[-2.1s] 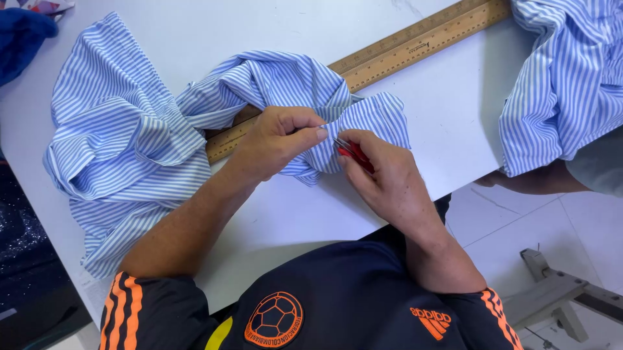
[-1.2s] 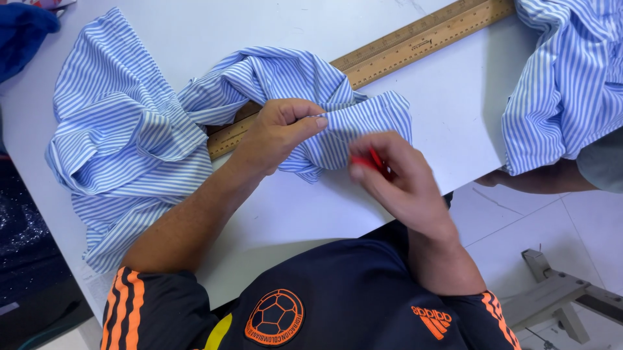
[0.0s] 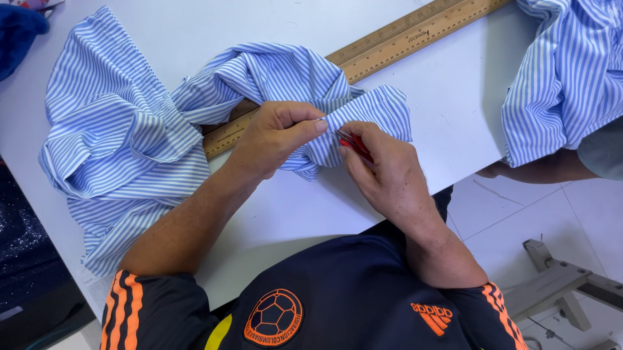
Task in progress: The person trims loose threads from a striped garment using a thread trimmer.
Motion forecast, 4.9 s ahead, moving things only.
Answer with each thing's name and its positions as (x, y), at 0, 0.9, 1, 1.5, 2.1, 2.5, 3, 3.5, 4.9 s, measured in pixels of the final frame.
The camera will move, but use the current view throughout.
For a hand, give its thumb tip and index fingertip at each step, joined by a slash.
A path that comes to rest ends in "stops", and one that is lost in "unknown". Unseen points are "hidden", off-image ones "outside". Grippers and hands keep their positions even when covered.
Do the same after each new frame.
red thread trimmer: (354, 144) (353, 148) (356, 143) (363, 158) (394, 145) (425, 97) (468, 27) (390, 99) (352, 143)
right hand: (340, 149)/(344, 131) (343, 150)/(349, 130) (343, 146)/(351, 126) (358, 154)/(358, 131) (366, 147)/(384, 132) (332, 135)/(337, 125) (438, 10)/(448, 22) (370, 103)/(383, 80) (336, 152)/(342, 135)

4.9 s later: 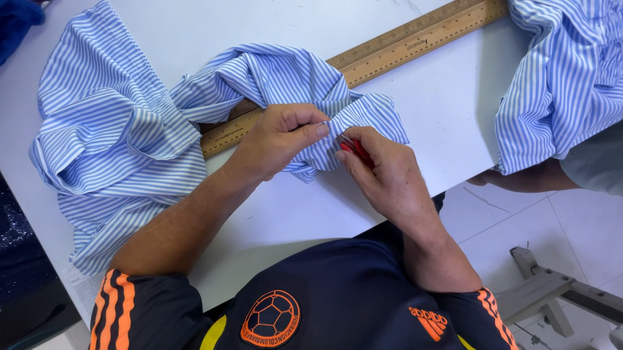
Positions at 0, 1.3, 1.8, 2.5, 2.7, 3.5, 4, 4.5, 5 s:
left hand: (327, 131)/(335, 135) (330, 135)/(330, 138) (331, 134)/(331, 138) (327, 134)/(335, 138) (324, 126)/(331, 131) (330, 134)/(336, 137) (330, 133)/(336, 136) (333, 135)/(337, 138) (338, 141)/(336, 144)
right hand: (338, 154)/(343, 138) (341, 149)/(351, 130) (348, 153)/(353, 138) (328, 142)/(337, 127) (346, 139)/(353, 136) (346, 156)/(349, 135) (347, 155)/(350, 133) (345, 155)/(353, 133) (338, 157)/(350, 119)

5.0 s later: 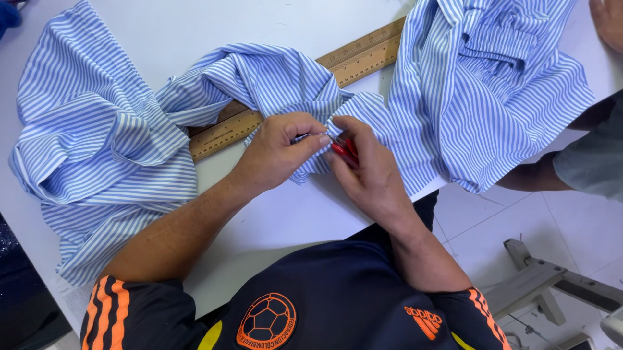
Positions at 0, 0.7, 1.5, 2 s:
red thread trimmer: (345, 149) (381, 142) (366, 159) (344, 155)
left hand: (327, 140)/(326, 143) (312, 130)/(313, 135) (316, 123)/(317, 138) (314, 125)/(317, 140)
right hand: (329, 156)/(338, 117) (364, 143)/(366, 131) (344, 158)/(343, 159) (324, 146)/(327, 137)

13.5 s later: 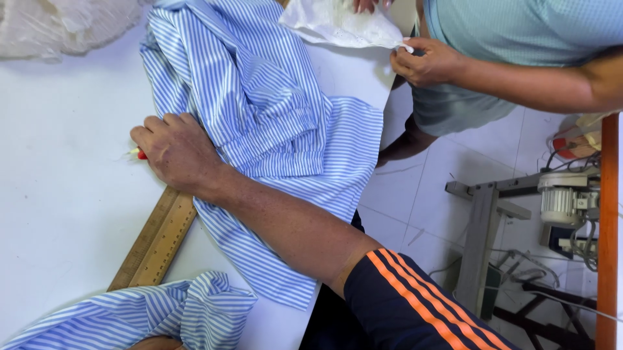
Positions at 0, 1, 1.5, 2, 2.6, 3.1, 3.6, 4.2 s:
blue and white striped garment: hidden hidden hidden (105, 321) (87, 319) outside outside outside
red thread trimmer: (140, 154) (141, 153) (141, 153) (142, 156) (144, 154) (143, 155) (162, 223) (191, 327)

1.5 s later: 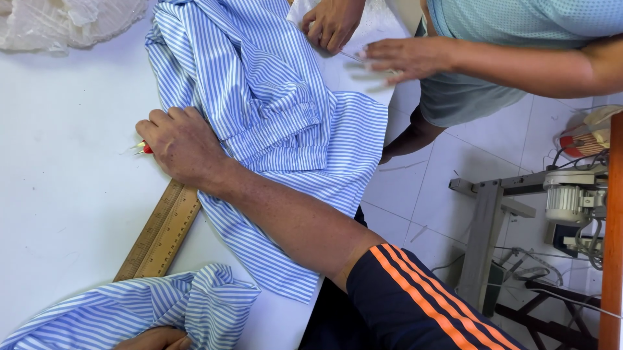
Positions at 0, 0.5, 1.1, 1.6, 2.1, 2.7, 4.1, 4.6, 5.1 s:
blue and white striped garment: hidden (108, 313) (91, 311) outside outside outside outside outside outside
red thread trimmer: (145, 148) (146, 150) (148, 148) (147, 150) (165, 217) (193, 320) (216, 290) (218, 287) (221, 282)

